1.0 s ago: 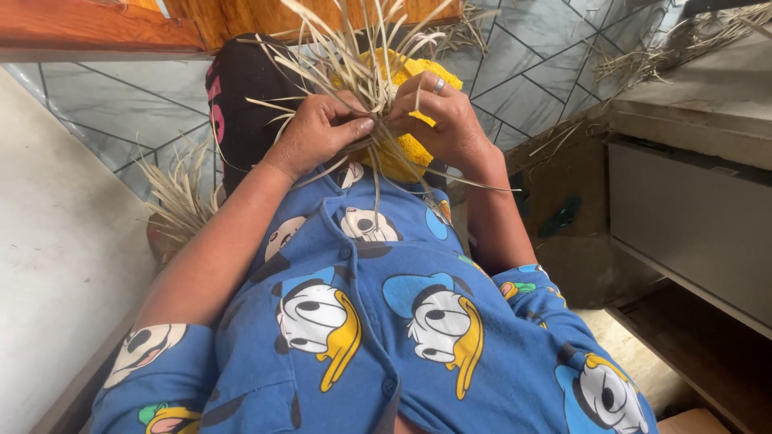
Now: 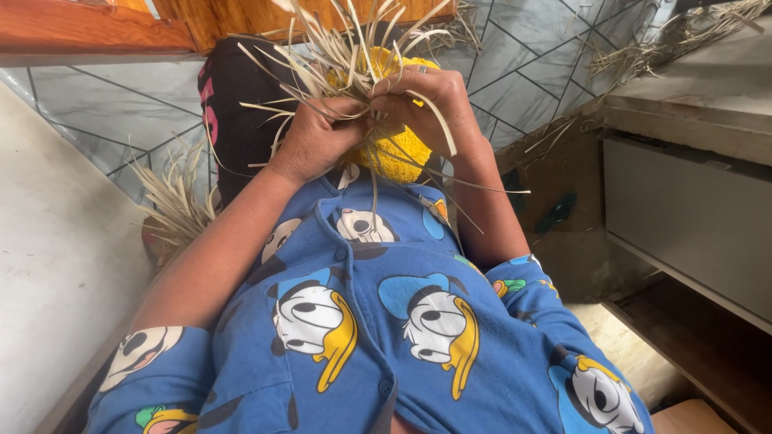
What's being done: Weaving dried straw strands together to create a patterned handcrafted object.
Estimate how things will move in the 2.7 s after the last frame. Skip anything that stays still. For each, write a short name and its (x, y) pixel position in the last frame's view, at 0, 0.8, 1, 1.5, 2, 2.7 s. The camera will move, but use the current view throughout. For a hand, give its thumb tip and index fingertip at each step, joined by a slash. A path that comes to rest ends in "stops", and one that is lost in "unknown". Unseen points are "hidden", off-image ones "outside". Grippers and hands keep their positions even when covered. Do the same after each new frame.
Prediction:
woven straw piece with loose strands: (362, 87) (379, 98) (373, 99) (381, 96) (372, 90) (366, 87)
left hand: (375, 121)/(385, 120) (363, 124)/(377, 119) (354, 118)/(358, 125) (378, 127)/(378, 125) (378, 117)/(380, 107) (375, 113)/(383, 108)
right hand: (374, 99)/(376, 97) (387, 140)/(387, 140) (385, 144)/(383, 146) (387, 139)/(384, 136) (381, 117)/(381, 110) (382, 106)/(384, 106)

